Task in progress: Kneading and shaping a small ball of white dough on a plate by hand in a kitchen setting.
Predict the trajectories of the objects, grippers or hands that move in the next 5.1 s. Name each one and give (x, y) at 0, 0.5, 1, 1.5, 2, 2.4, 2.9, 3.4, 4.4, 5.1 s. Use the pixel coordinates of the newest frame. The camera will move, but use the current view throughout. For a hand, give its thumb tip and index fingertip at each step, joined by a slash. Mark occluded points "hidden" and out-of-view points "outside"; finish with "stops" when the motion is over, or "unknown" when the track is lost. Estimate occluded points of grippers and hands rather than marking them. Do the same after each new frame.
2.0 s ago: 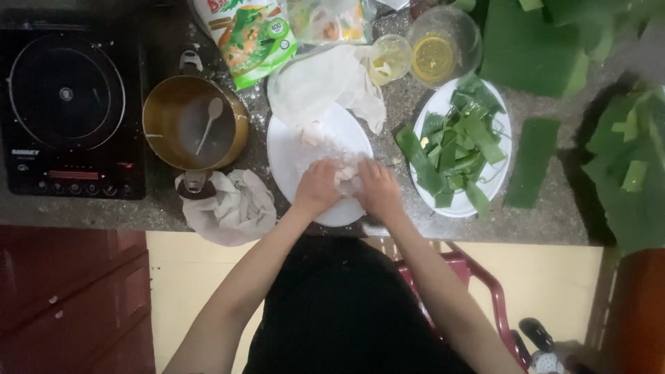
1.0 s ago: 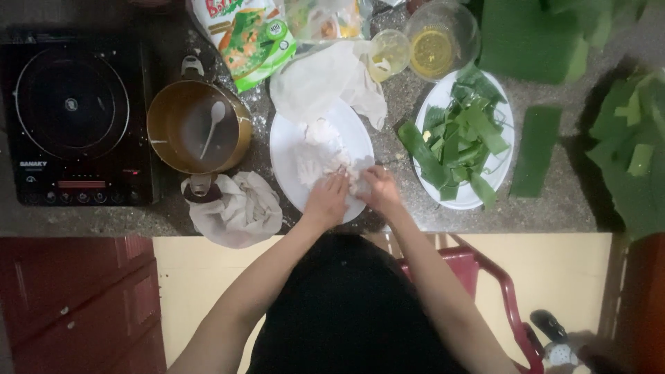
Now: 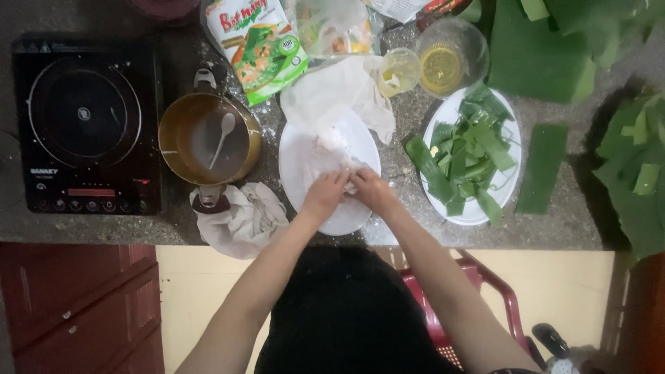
kneadable white dough ball: (349, 180) (348, 178) (347, 175) (345, 181) (360, 190) (372, 195) (369, 191) (350, 181) stops
left hand: (342, 202)/(348, 175) (339, 177)/(346, 175) (343, 188)/(344, 180) (345, 191)/(337, 187) (348, 190)/(351, 167) (340, 192)/(348, 185) (335, 190)/(338, 187) (353, 194)/(354, 172) (343, 174)/(345, 177) (332, 203)/(359, 162)
right hand: (346, 194)/(348, 177) (341, 185)/(345, 171) (360, 152)/(345, 164) (360, 160)/(349, 171) (375, 158)/(364, 182) (386, 159)/(375, 183) (381, 159)/(367, 178) (360, 146)/(337, 163) (354, 143)/(337, 171) (365, 151)/(347, 173)

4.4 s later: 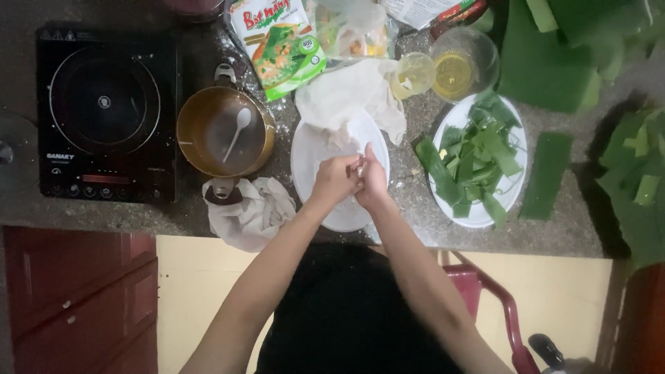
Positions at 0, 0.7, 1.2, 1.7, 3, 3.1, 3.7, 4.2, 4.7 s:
kneadable white dough ball: (359, 172) (360, 176) (363, 174) (369, 174) (376, 158) (373, 153) (380, 169) (379, 170) (370, 172)
left hand: (357, 172)/(359, 175) (346, 198)/(376, 159) (357, 184)/(364, 172) (372, 183)/(369, 171) (366, 192)/(357, 157) (369, 192)/(361, 175) (343, 196)/(344, 199) (354, 190)/(354, 188) (369, 183)/(377, 166)
right hand: (370, 141)/(352, 168) (380, 149)/(362, 170) (376, 152)/(352, 154) (385, 150)/(357, 160) (392, 115)/(373, 145) (399, 120)/(360, 134) (380, 145)/(378, 139) (402, 133)/(381, 162) (388, 139)/(362, 161)

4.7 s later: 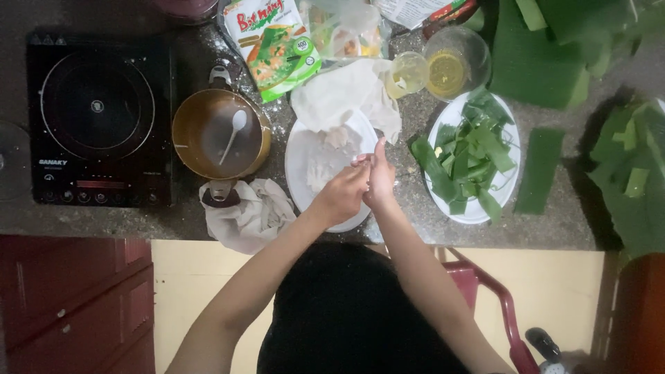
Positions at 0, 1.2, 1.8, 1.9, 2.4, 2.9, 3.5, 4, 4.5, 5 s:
kneadable white dough ball: (367, 171) (339, 185) (332, 177) (336, 176) (338, 189) (347, 179) (346, 180) (350, 174) (346, 180) (342, 178)
left hand: (366, 182)/(374, 165) (362, 224)/(353, 176) (343, 184)/(329, 156) (345, 186)/(338, 169) (364, 216)/(350, 187) (377, 219)/(356, 178) (367, 215)/(351, 168) (376, 205)/(353, 160) (368, 224)/(359, 181) (357, 221)/(342, 172)
right hand: (384, 138)/(359, 160) (371, 187)/(377, 176) (375, 184)/(377, 187) (372, 184)/(374, 184) (371, 187)/(377, 180) stops

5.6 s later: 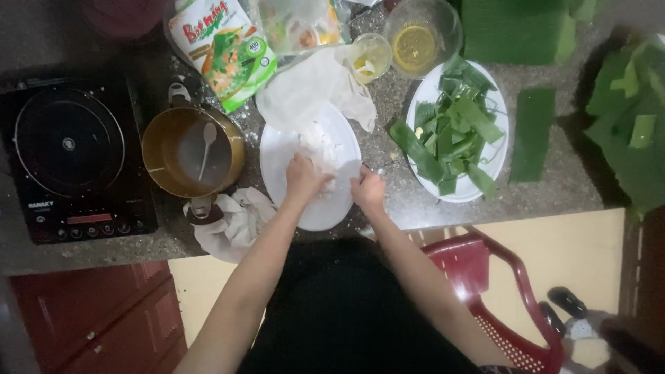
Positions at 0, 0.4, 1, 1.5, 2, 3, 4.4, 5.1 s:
left hand: (333, 176)/(307, 161) (326, 173)/(320, 167) (348, 212)/(329, 173) (321, 182)/(300, 163) (331, 186)/(327, 171) (331, 175)/(329, 149) (318, 173)/(311, 169) (294, 197)/(293, 194)

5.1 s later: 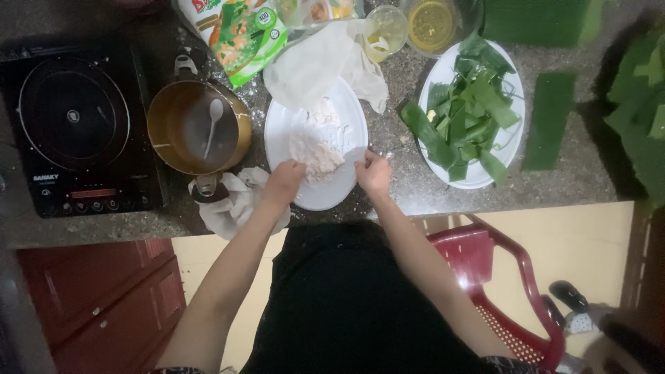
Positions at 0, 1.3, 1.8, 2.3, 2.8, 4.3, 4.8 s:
kneadable white dough ball: (321, 160) (326, 160) (330, 158) (334, 164) (340, 157) (332, 148) (330, 150)
left hand: (301, 178)/(300, 175) (325, 173)/(321, 149) (330, 163)/(324, 149) (340, 174)/(342, 159) (347, 184)/(344, 156) (338, 165)/(337, 147) (342, 170)/(327, 139)
right hand: (357, 164)/(366, 155) (359, 164)/(363, 157) (343, 176)/(339, 164) (343, 187)/(338, 165) (352, 169)/(344, 155) (337, 167)/(329, 150) (338, 177)/(331, 152)

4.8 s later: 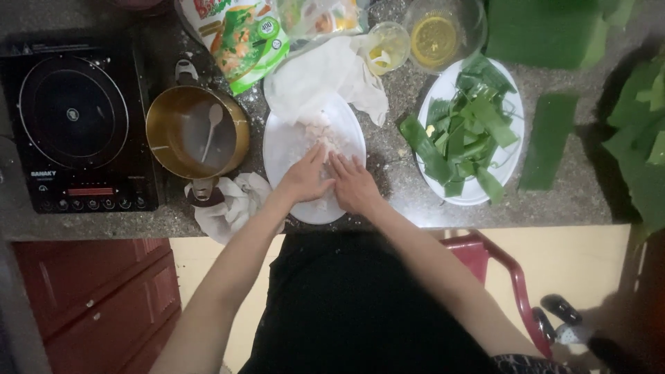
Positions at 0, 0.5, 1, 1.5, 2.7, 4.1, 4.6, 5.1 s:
kneadable white dough ball: (326, 159) (331, 156) (338, 162) (342, 167) (327, 158) (332, 152) (330, 155) (337, 156)
left hand: (337, 180)/(324, 148) (337, 173)/(324, 145) (337, 168)/(335, 148) (333, 187)/(340, 168) (326, 162)/(322, 156) (316, 159)/(318, 149) (337, 172)/(335, 153) (328, 164)/(325, 151)
right hand: (333, 187)/(327, 162) (337, 206)/(334, 175) (341, 207)/(334, 177) (345, 187)/(341, 176) (331, 167)/(332, 155) (350, 122)/(340, 138) (341, 111)/(333, 141) (330, 134)/(329, 124)

